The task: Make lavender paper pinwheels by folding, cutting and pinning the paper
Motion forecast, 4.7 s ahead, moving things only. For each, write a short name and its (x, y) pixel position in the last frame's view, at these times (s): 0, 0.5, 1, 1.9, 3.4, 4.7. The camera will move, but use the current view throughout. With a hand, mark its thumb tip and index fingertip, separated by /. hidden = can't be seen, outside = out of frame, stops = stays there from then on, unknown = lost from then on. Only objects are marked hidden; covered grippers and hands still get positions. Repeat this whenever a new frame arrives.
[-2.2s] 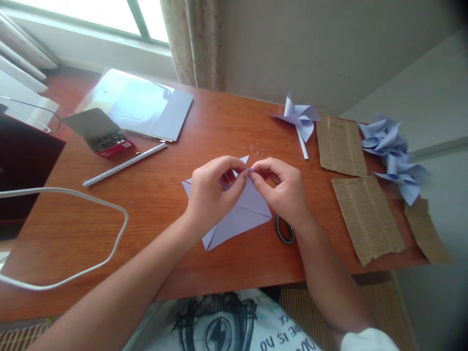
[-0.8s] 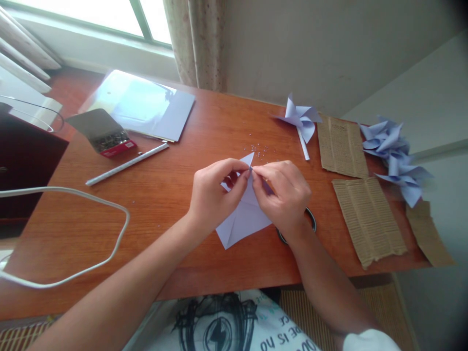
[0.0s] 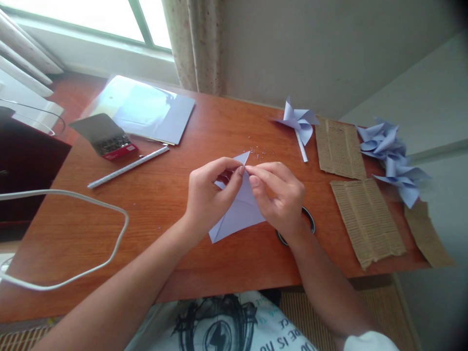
lavender paper square with diagonal slits: (237, 202) (241, 205) (242, 203) (240, 200) (249, 197) (252, 199)
scissors with black and white handles: (288, 209) (288, 209) (288, 209) (286, 203) (279, 197) (279, 199)
left hand: (243, 171)/(245, 175) (253, 178)/(252, 181) (254, 182)/(253, 182) (250, 179)/(250, 180) (256, 188)/(263, 190) (258, 189)/(262, 193)
right hand: (253, 179)/(242, 173) (257, 176)/(256, 176) (256, 177)/(260, 182) (292, 219)/(297, 203) (275, 215)/(281, 191) (277, 213)/(281, 191)

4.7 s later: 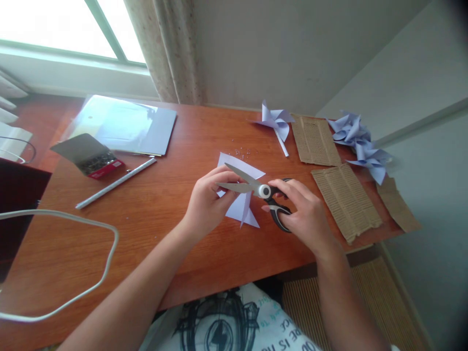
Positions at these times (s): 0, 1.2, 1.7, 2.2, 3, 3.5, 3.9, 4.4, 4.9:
lavender paper square with diagonal slits: (240, 195) (223, 190) (225, 190) (226, 204) (224, 216) (224, 215) (224, 215) (226, 210) (242, 192)
scissors with black and white handles: (265, 192) (272, 179) (272, 170) (261, 172) (258, 175) (258, 176) (258, 176) (267, 174) (297, 167)
left hand: (244, 186)/(248, 189) (231, 175)/(231, 177) (235, 176)/(235, 179) (239, 180)/(240, 181) (238, 187)/(245, 184) (246, 185)/(244, 189) (243, 181)/(240, 189) (224, 168)/(223, 168) (217, 163)/(206, 154)
right hand: (266, 206)/(266, 185) (281, 180)/(262, 184) (250, 193)/(261, 175) (244, 193)/(255, 172) (244, 198)/(250, 178) (244, 198)/(249, 179) (243, 199)/(249, 178) (249, 194)/(257, 176) (269, 185)/(278, 171)

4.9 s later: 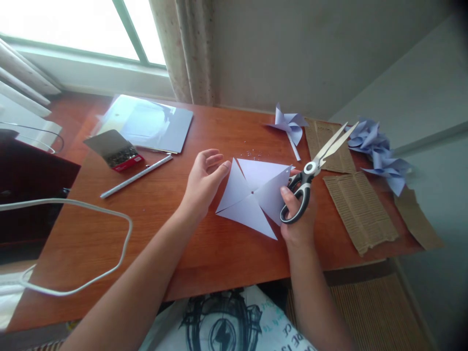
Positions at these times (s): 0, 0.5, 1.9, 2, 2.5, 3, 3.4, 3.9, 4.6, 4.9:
lavender paper square with diagonal slits: (252, 193) (249, 198) (233, 206) (231, 201) (228, 207) (228, 203) (225, 197) (235, 205) stops
scissors with black and white handles: (312, 172) (313, 174) (267, 157) (269, 155) (272, 161) (282, 151) (274, 152) stops
left hand: (231, 163)/(220, 154) (238, 166)/(235, 168) (247, 179)/(245, 172) (249, 183)/(248, 178) (250, 185)/(252, 189) (250, 183)/(251, 189) (249, 182)/(253, 184) (252, 183)/(251, 185) stops
right hand: (281, 188)/(291, 174) (279, 191)/(287, 178) (250, 181)/(258, 162) (251, 180)/(259, 161) (251, 185)/(260, 162) (257, 175)/(266, 160) (254, 180)/(260, 162) stops

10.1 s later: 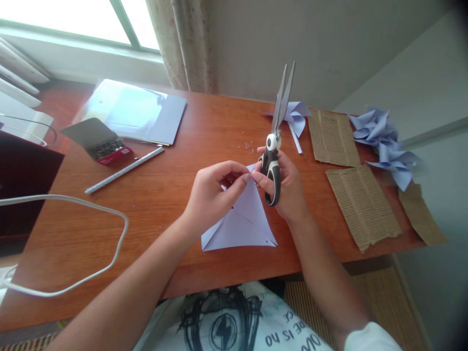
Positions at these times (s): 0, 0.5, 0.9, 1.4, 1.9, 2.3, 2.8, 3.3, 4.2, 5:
lavender paper square with diagonal slits: (235, 209) (235, 208) (234, 207) (234, 206) (234, 204) (234, 203) (224, 195) (222, 187) stops
scissors with black and white handles: (273, 143) (276, 143) (277, 145) (279, 145) (277, 146) (275, 149) (268, 151) (255, 168) stops
left hand: (252, 178)/(250, 181) (252, 177)/(250, 180) (254, 178)/(250, 181) (254, 177)/(250, 180) (255, 179)/(250, 180) (253, 179)/(248, 180) (240, 165)/(236, 165) (234, 160)/(235, 159) (229, 166)/(235, 160) (230, 166)/(237, 161)
right hand: (252, 175)/(258, 152) (250, 175)/(260, 152) (251, 176)/(261, 152) (252, 177)/(262, 152) (250, 177)/(262, 153) (249, 177)/(261, 152) (254, 182)/(259, 156) (251, 190)/(252, 164) (254, 188)/(252, 162) (254, 188)/(252, 161)

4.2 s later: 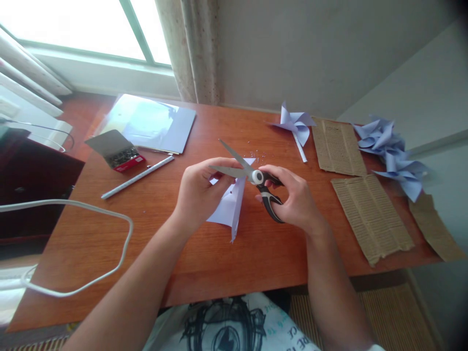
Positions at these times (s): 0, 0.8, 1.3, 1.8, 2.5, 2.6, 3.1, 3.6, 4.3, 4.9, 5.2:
lavender paper square with diagonal slits: (231, 195) (229, 195) (229, 195) (230, 196) (229, 196) (230, 197) (229, 200) (238, 204) (234, 207) (240, 209) (256, 208)
scissors with black and white handles: (258, 178) (258, 178) (258, 178) (258, 179) (259, 178) (260, 177) (265, 168) (270, 166) (264, 167) (289, 156) (305, 152)
left hand: (237, 175)/(242, 169) (237, 175)/(244, 171) (239, 175)/(243, 171) (238, 175)/(244, 171) (237, 175)/(243, 173) (238, 174)/(244, 173) (239, 173)/(240, 173) (245, 181)/(248, 177) (252, 179)/(248, 184) (246, 181)/(245, 172) (248, 179)/(243, 183)
right hand: (260, 196)/(258, 171) (260, 196)/(258, 170) (260, 196)/(258, 170) (263, 195)/(259, 171) (263, 192)/(259, 171) (261, 192)/(259, 171) (246, 197)/(257, 170) (253, 187)/(258, 171) (250, 190)/(255, 172) (265, 178)/(271, 165) (278, 170)/(287, 158)

